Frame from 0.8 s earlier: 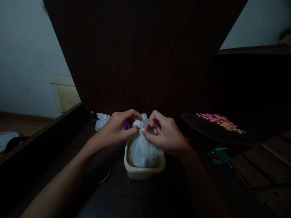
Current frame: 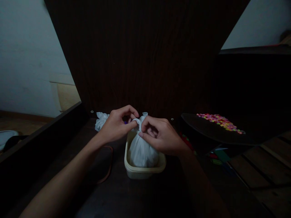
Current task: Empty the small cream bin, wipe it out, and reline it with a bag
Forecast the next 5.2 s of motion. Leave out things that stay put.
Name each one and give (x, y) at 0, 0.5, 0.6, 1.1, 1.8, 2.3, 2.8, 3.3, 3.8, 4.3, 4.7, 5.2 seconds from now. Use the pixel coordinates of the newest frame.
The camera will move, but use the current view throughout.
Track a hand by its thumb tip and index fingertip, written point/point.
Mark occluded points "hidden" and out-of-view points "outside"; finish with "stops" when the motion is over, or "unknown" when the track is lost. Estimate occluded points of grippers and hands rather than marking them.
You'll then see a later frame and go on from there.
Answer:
white plastic bag with paper scraps: (143, 150) (142, 151) (142, 151) (142, 151) (142, 148) (142, 148) (142, 147) (142, 148) (141, 150) (142, 147) (146, 147) (145, 134)
left hand: (137, 122)/(138, 119) (139, 122)/(138, 119) (139, 122)/(138, 118) (140, 121)/(138, 118) (139, 118)/(139, 123) (139, 117)/(138, 121) (138, 119)/(137, 121) (138, 119)/(137, 121) (140, 120)/(137, 123) (140, 121)/(139, 121) (136, 115)/(137, 117) (139, 125)/(143, 118)
right hand: (142, 135)/(144, 134) (138, 133)/(140, 129) (139, 133)/(139, 131) (137, 133)/(140, 127) (142, 134)/(143, 131) (140, 132)/(143, 132) (140, 143)/(145, 142) (138, 142)/(144, 145) (137, 145)/(145, 142) (147, 147)/(150, 153) (164, 139)/(156, 145) (174, 108)/(166, 106)

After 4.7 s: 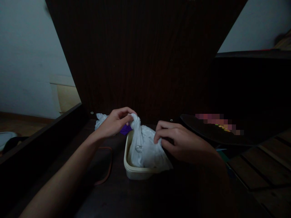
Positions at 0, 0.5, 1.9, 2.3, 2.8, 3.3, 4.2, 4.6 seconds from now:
white plastic bag with paper scraps: (145, 147) (145, 135) (144, 131) (143, 129) (148, 129) (151, 125) (139, 134) (144, 158)
left hand: (136, 116)/(137, 118) (139, 126)/(143, 119) (140, 123)/(150, 115) (128, 116)/(134, 107) (150, 134)/(160, 115) (150, 123)/(141, 90) (118, 115)/(118, 99) (132, 157)/(153, 129)
right hand: (163, 139)/(156, 145) (173, 109)/(165, 108) (148, 120)/(149, 114) (165, 112)/(167, 105) (157, 113)/(153, 116) (157, 121)/(151, 114) (160, 144)/(148, 132) (150, 137)/(141, 124)

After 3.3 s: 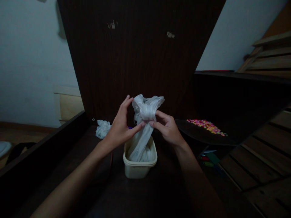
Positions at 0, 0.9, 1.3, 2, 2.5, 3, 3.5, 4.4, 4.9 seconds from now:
white plastic bag with paper scraps: (145, 126) (136, 132) (139, 151) (137, 130) (138, 129) (140, 133) (141, 142) stops
left hand: (144, 125)/(137, 100) (120, 119)/(120, 107) (130, 150)/(146, 128) (137, 117)/(127, 122) (129, 119)/(123, 126) (113, 122)/(119, 118) (131, 136)/(139, 127) (138, 128)/(152, 115) (126, 133)/(136, 123)
right hand: (149, 123)/(145, 118) (151, 139)/(142, 130) (144, 136)/(137, 125) (145, 119)/(146, 114) (152, 119)/(147, 119) (157, 143)/(154, 129) (150, 136)/(152, 141) (148, 128)/(153, 128) (158, 138)/(154, 139)

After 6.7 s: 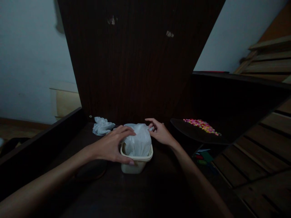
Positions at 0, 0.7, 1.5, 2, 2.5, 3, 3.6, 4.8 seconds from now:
white plastic bag with paper scraps: (137, 139) (138, 126) (133, 122) (143, 122) (140, 142) (136, 142) (139, 138) (135, 144)
small cream bin: (135, 162) (135, 138) stops
left hand: (132, 164)/(136, 135) (129, 138)/(133, 139) (123, 125)/(122, 114) (120, 112)/(123, 111) (120, 155)/(127, 152) (132, 131)/(138, 132) (126, 125)/(129, 123) (120, 130)/(124, 127)
right hand: (147, 131)/(144, 122) (150, 118)/(147, 117) (141, 106)/(139, 106) (155, 134)/(154, 137) (153, 148)/(149, 144) (145, 150)/(141, 150) (146, 147)/(146, 150) (143, 155)/(146, 160)

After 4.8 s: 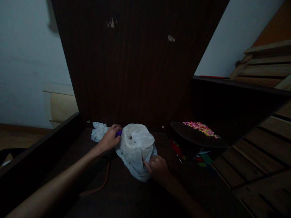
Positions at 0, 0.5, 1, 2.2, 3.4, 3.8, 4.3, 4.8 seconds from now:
white plastic bag with paper scraps: (137, 150) (137, 152) (137, 152) (137, 155) (136, 159) (136, 160) (139, 163) (137, 161)
small cream bin: (137, 147) (137, 147) (137, 147) (137, 147) (136, 155) (136, 156) (138, 159) (136, 158)
left hand: (121, 137)/(124, 133) (137, 132)/(143, 130) (140, 125)/(138, 127) (142, 127)/(142, 128) unknown
right hand: (144, 162)/(148, 167) (151, 148)/(152, 151) (153, 150)/(153, 153) (152, 148)/(151, 150) (147, 146)/(143, 144) (153, 140)/(149, 141) (138, 153)/(132, 151) (128, 143)/(128, 140)

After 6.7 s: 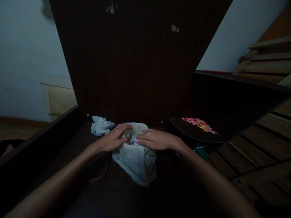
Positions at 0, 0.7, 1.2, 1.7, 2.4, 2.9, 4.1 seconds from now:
red-brown bin rim ring: (94, 167) (92, 165) (85, 157) (130, 132) (136, 134) stops
left hand: (129, 138)/(134, 130) (91, 185)/(95, 171) (85, 183)/(87, 175) (130, 148)/(133, 146) (138, 147)/(140, 145) (131, 134)/(130, 127) (127, 130)/(128, 123)
right hand: (136, 141)/(140, 148) (149, 174)/(153, 149) (161, 172)/(167, 157) (160, 175)/(163, 159) (148, 134)/(147, 124) (145, 136)/(143, 124) (149, 135)/(144, 124)

